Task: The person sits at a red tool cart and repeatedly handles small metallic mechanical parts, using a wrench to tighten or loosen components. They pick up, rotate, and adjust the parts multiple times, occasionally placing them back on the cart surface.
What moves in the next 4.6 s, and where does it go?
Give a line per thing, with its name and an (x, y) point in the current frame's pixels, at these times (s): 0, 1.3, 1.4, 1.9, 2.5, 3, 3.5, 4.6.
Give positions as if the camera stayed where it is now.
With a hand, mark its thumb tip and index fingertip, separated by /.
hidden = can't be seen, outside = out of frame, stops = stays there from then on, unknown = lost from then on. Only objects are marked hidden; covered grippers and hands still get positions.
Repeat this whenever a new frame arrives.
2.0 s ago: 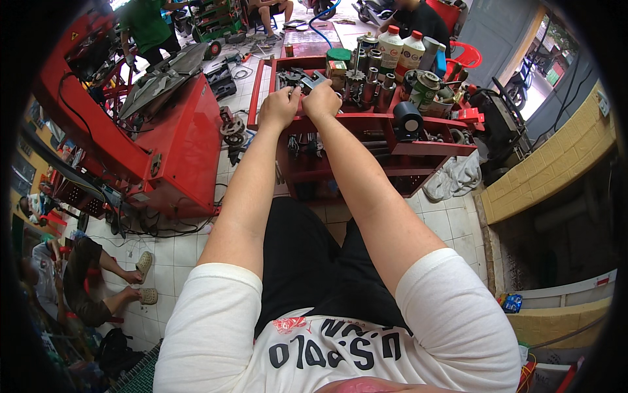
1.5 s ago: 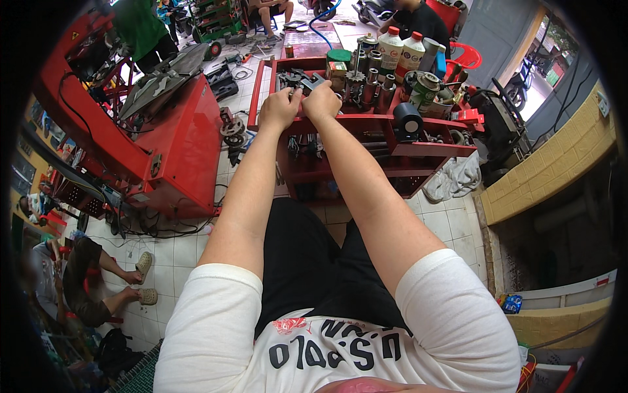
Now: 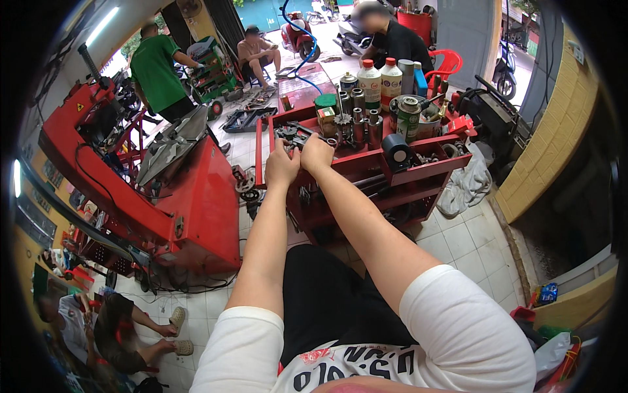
left hand: (296, 148)/(287, 145) (292, 144)/(282, 145) (291, 144)/(282, 145) (298, 143)/(288, 142) (297, 145)/(289, 140) (292, 147)/(284, 143) (303, 159)/(297, 160) (294, 149)/(288, 150)
right hand: (302, 150)/(316, 142) (295, 150)/(312, 140) (295, 150)/(310, 139) (304, 147)/(314, 138) (300, 150)/(304, 136) (297, 141)/(305, 140) (292, 141)/(300, 134) (293, 138)/(295, 139)

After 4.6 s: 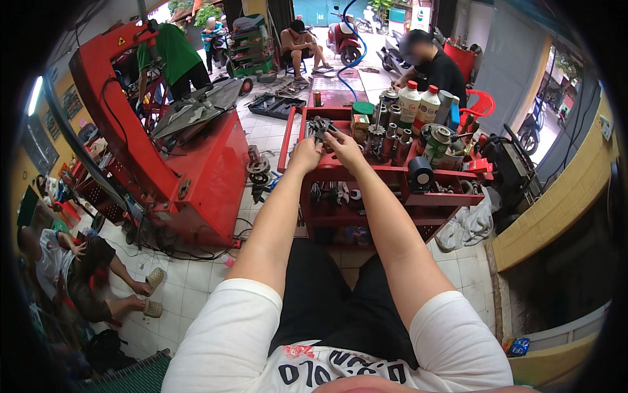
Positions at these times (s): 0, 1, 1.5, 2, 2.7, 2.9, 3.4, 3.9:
slim dark wrench: (333, 133) (341, 136) (336, 129) (345, 116) (339, 134) stops
left hand: (321, 144)/(315, 144) (328, 147)/(324, 141) (328, 149)/(327, 145) (336, 150)/(330, 145) (333, 149)/(329, 144) stops
right hand: (324, 134)/(325, 135) (334, 133)/(340, 139) (336, 129)/(343, 131) (339, 114)/(349, 122) (342, 127)/(342, 122) (338, 127)/(346, 123) (341, 127)/(343, 123) (342, 128)/(341, 126)

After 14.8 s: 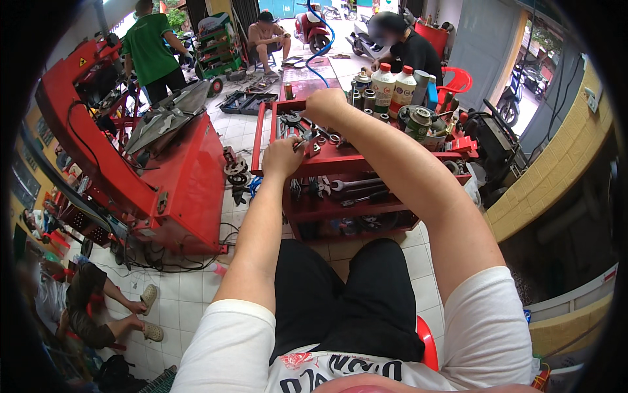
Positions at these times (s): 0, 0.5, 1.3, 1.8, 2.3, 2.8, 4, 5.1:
right hand: (314, 116)/(316, 113) (316, 119)/(314, 116) (318, 122)/(318, 117) (316, 120)/(320, 118) (317, 120)/(321, 115) (324, 122)/(324, 117) (322, 129)/(326, 125) (326, 134)/(340, 139)

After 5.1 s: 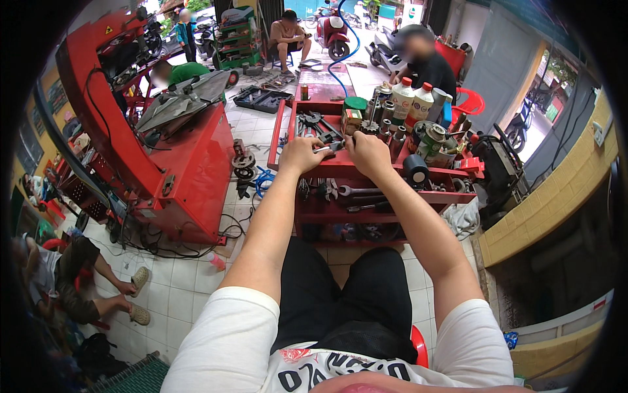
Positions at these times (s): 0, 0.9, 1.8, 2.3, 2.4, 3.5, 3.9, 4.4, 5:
left hand: (330, 153)/(321, 147) (319, 147)/(313, 134) (313, 144)/(309, 138) stops
right hand: (346, 138)/(358, 145) (346, 145)/(351, 153) (333, 147)/(340, 149) (333, 149)/(338, 155) (332, 152)/(337, 156) (335, 150)/(342, 153) stops

